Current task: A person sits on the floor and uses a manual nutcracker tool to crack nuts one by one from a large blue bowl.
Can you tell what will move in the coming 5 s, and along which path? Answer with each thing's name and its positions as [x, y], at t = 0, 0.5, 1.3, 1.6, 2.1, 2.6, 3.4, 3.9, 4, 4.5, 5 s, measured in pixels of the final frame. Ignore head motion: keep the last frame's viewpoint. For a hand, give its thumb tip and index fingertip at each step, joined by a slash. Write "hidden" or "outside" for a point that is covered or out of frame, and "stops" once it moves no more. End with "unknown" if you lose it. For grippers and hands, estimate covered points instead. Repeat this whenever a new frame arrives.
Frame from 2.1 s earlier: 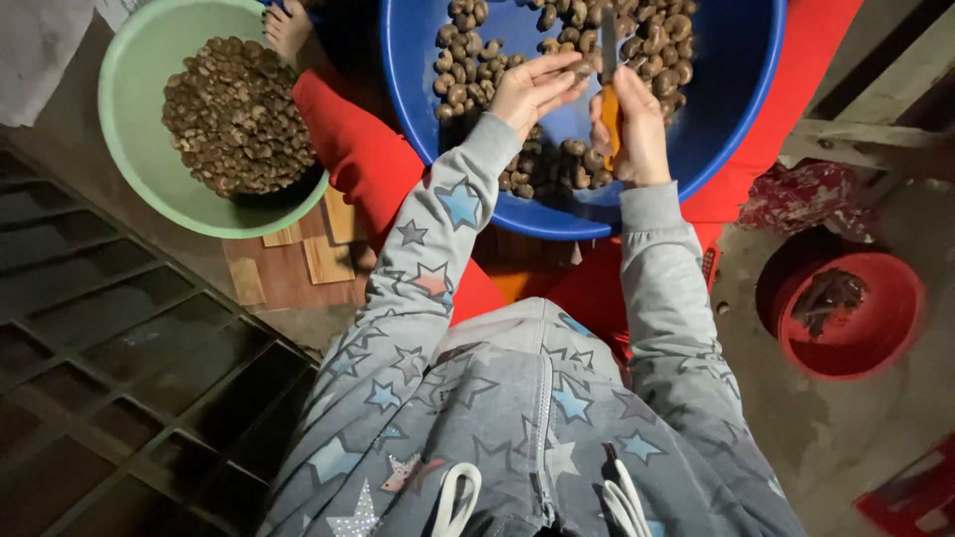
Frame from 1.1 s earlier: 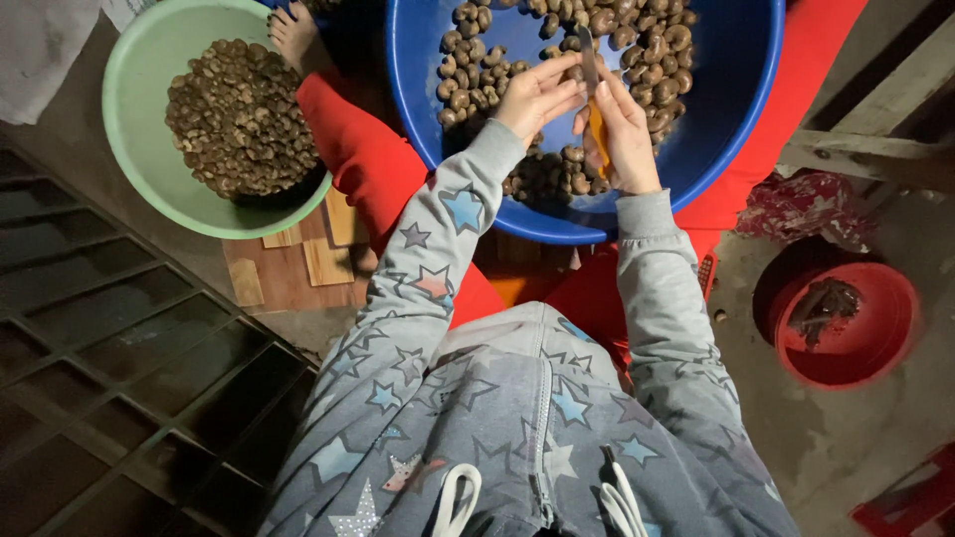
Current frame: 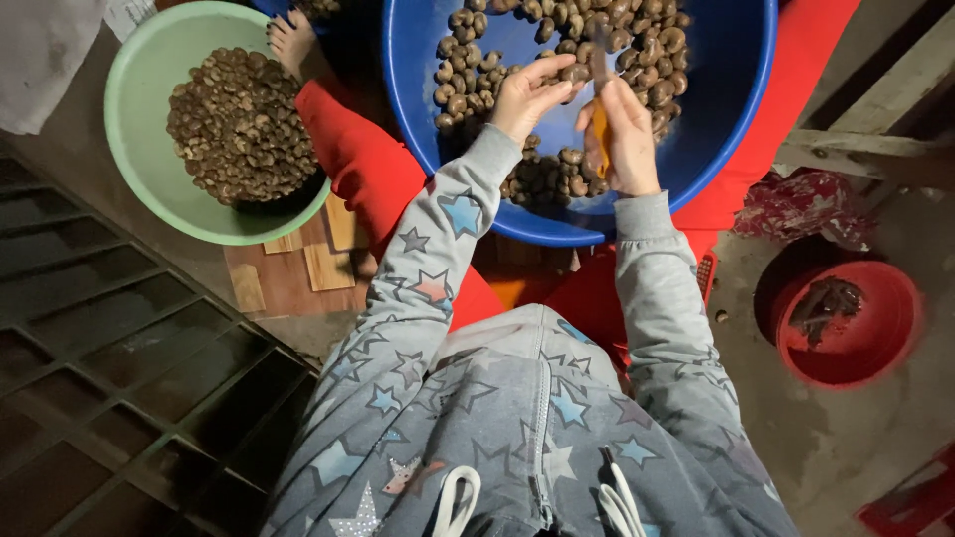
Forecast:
left hand: [570, 92]/[570, 57] [572, 87]/[571, 58] [566, 84]/[568, 62] [569, 88]/[569, 64] [561, 77]/[560, 66] [557, 75]/[560, 62] [563, 88]/[567, 56] stops

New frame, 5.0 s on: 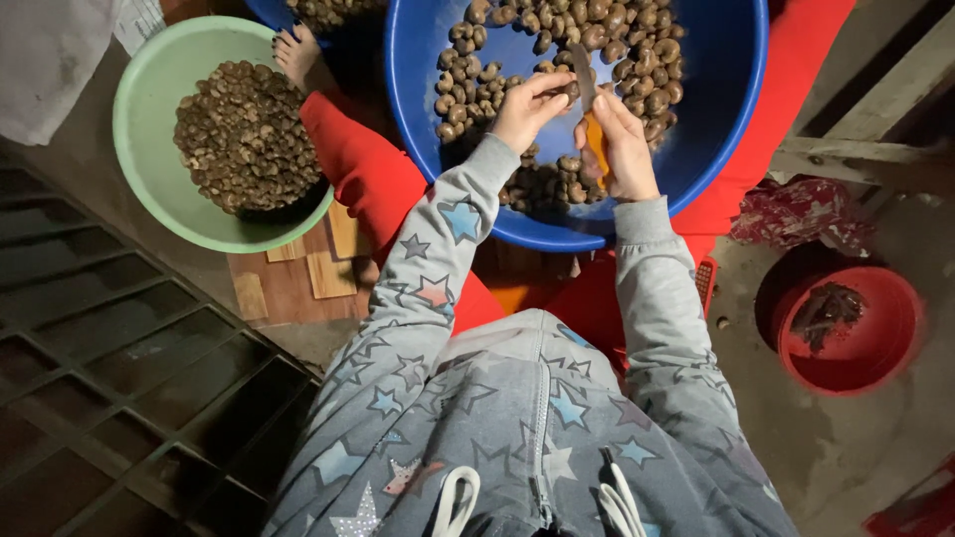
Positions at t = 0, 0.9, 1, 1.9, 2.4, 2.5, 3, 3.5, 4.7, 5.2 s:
orange-handled knife: [589, 113] [586, 113] [596, 109] [587, 112] [625, 103] [608, 106] [614, 106] [593, 111] [594, 112] [582, 122]
left hand: [566, 101]/[571, 76] [560, 95]/[569, 70] [560, 95]/[566, 68] [559, 95]/[567, 67] [565, 100]/[574, 75] [571, 105]/[574, 97] [572, 108]/[577, 92] [555, 95]/[559, 62] [561, 98]/[551, 48] [560, 101]/[553, 59]
right hand: [604, 99]/[582, 81] [596, 99]/[580, 73] [611, 93]/[589, 80] [598, 100]/[581, 77] [611, 92]/[603, 70] [581, 106]/[579, 99] [585, 102]/[588, 107] [603, 91]/[588, 69] [608, 94]/[586, 92] [589, 107]/[581, 75]

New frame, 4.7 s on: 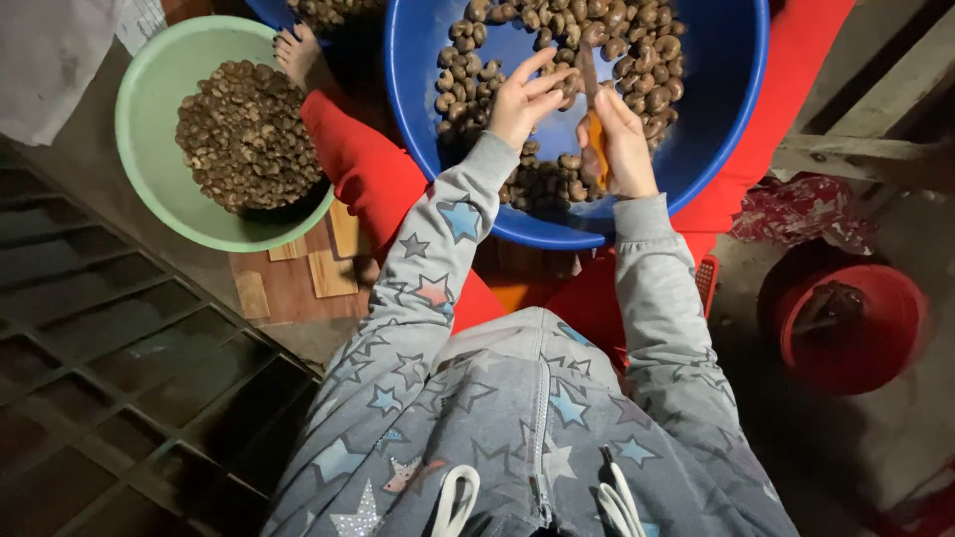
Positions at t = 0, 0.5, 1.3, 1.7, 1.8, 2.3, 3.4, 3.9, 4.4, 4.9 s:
orange-handled knife: [592, 112] [580, 122] [752, 226] [731, 328] [787, 284] [567, 120] [562, 129] [565, 130] [565, 125] [571, 121]
left hand: [560, 98]/[549, 48] [559, 101]/[552, 60] [582, 125]/[590, 122] [607, 173]/[607, 168] [602, 168]/[600, 164] [545, 113]/[549, 81] [552, 110]/[554, 80] [533, 82]/[529, 73] [549, 108]/[559, 78] [550, 105]/[554, 80]
right hand: [606, 94]/[584, 92] [587, 107]/[579, 75] [716, 234]/[738, 207] [718, 327]/[735, 314] [760, 293]/[774, 282] [572, 110]/[568, 81] [567, 116]/[563, 88] [569, 116]/[553, 101] [566, 114]/[566, 81] [581, 105]/[564, 91]

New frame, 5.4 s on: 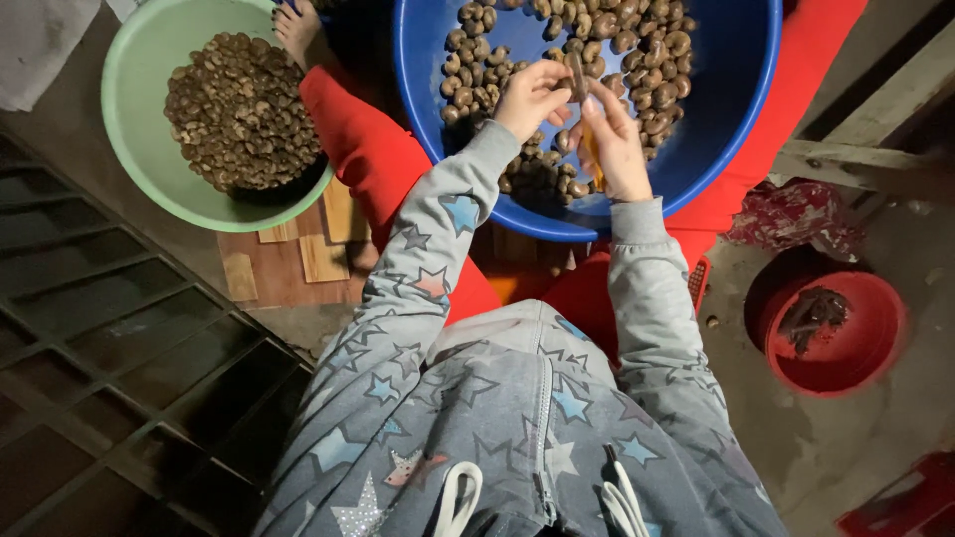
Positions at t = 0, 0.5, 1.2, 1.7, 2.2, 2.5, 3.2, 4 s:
orange-handled knife: [583, 115] [589, 113] [592, 112] [573, 105] [561, 103] [568, 99] [557, 106] [552, 112]
brown cashew nut: [570, 88] [573, 89] [569, 87] [546, 73] [542, 79] stops
left hand: [567, 94]/[569, 74] [570, 96]/[574, 77] [558, 91]/[560, 50] [549, 84]/[546, 42] [529, 71]/[542, 49] [537, 75]/[549, 52] [528, 73]/[542, 57] [530, 74]/[545, 62]
right hand: [591, 101]/[580, 79] [600, 97]/[585, 79] [603, 96]/[589, 76] [572, 119]/[574, 86] [566, 124]/[561, 87] [573, 117]/[570, 79] [566, 132]/[553, 92] [559, 133]/[552, 97]

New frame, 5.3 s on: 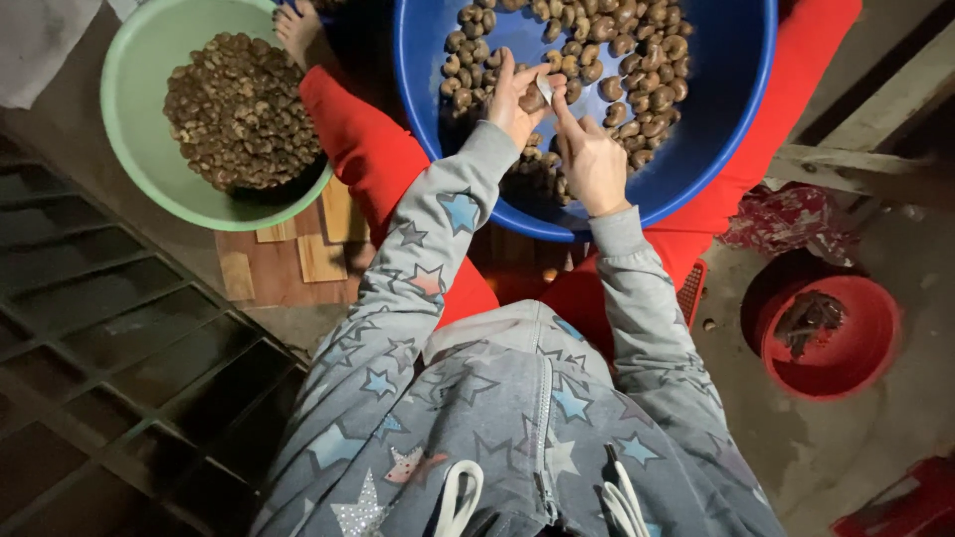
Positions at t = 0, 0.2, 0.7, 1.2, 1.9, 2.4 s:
orange-handled knife: [557, 109] [550, 115] [550, 112] [535, 128] stops
right hand: [562, 127]/[557, 91] [562, 136]/[552, 97] [562, 136]/[549, 97] [549, 152]/[538, 113] [550, 156]/[538, 124] [552, 155]/[540, 123]

